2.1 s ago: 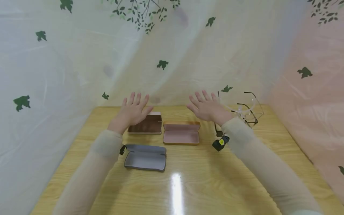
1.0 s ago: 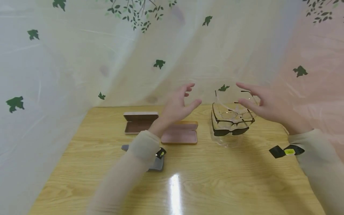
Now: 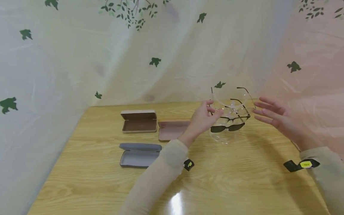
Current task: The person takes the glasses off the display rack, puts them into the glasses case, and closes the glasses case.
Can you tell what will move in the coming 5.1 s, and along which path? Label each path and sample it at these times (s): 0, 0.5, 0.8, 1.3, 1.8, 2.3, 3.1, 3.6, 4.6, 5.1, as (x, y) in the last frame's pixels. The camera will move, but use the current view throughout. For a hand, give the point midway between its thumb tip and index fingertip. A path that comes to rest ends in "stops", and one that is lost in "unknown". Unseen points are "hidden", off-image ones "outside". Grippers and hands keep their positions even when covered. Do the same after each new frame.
thin metal-framed glasses: (233, 106) (233, 106) (233, 106) (233, 102) (231, 102) (228, 101) (209, 111) (190, 124) (180, 132) (180, 132)
left hand: (219, 106) (219, 108) (218, 107) (220, 107) (222, 105) (221, 102) (191, 113) (168, 119) (162, 126) (161, 127)
right hand: (262, 105) (258, 108) (256, 109) (255, 108) (256, 108) (257, 106) (232, 109) (209, 121) (201, 126) (199, 127)

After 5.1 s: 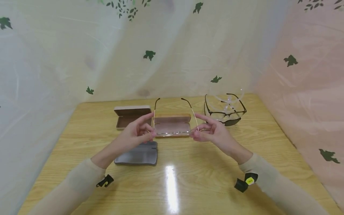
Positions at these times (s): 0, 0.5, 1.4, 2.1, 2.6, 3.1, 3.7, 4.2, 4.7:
thin metal-framed glasses: (175, 131) (175, 131) (172, 133) (172, 133) (172, 133) (171, 133) (156, 143) (147, 151) (140, 155)
left hand: (156, 123) (157, 124) (155, 127) (154, 132) (154, 133) (153, 133) (138, 141) (130, 149) (125, 152)
right hand: (195, 124) (192, 130) (190, 134) (189, 133) (189, 133) (188, 135) (173, 144) (165, 149) (161, 152)

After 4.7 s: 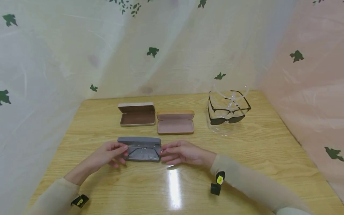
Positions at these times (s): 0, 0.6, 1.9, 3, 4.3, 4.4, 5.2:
left hand: (129, 149) (126, 149) (120, 141) (123, 139) (123, 142) (124, 143) (125, 150)
right hand: (164, 149) (162, 149) (167, 141) (157, 137) (157, 139) (157, 139) (158, 146)

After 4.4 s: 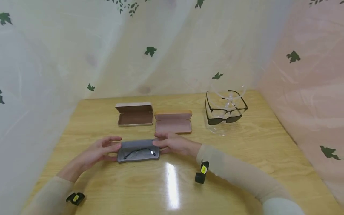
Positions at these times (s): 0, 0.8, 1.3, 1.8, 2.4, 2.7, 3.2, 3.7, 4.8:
left hand: (122, 143) (122, 150) (123, 148) (138, 135) (179, 122) (192, 118) (205, 110) (208, 108) (209, 108)
right hand: (155, 139) (156, 146) (156, 146) (172, 143) (217, 123) (237, 112) (250, 104) (248, 105) (245, 104)

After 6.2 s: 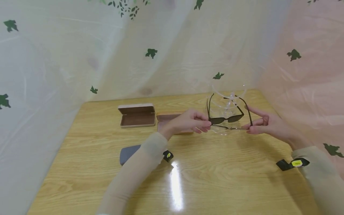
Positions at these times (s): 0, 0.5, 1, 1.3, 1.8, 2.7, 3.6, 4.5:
black-framed clear glasses: (230, 125) (225, 143) (212, 136) (200, 126) (183, 125) (180, 132) (178, 134) (179, 129)
left hand: (211, 125) (206, 134) (194, 132) (181, 127) (165, 127) (162, 134) (159, 134) (159, 123)
right hand: (248, 116) (231, 133) (214, 124) (212, 122) (202, 126) (197, 130) (195, 134) (195, 126)

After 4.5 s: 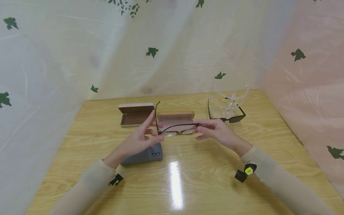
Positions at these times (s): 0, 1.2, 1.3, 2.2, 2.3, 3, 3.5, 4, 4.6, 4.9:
black-framed clear glasses: (179, 130) (178, 131) (178, 132) (174, 120) (173, 121) (174, 123) (175, 124) stops
left hand: (159, 123) (170, 133) (170, 133) (159, 122) (158, 122) (160, 122) (161, 123) (161, 124) (161, 123) (160, 121)
right hand: (196, 126) (195, 128) (195, 128) (195, 116) (195, 117) (193, 121) (193, 121) (194, 122) (194, 122) (196, 119)

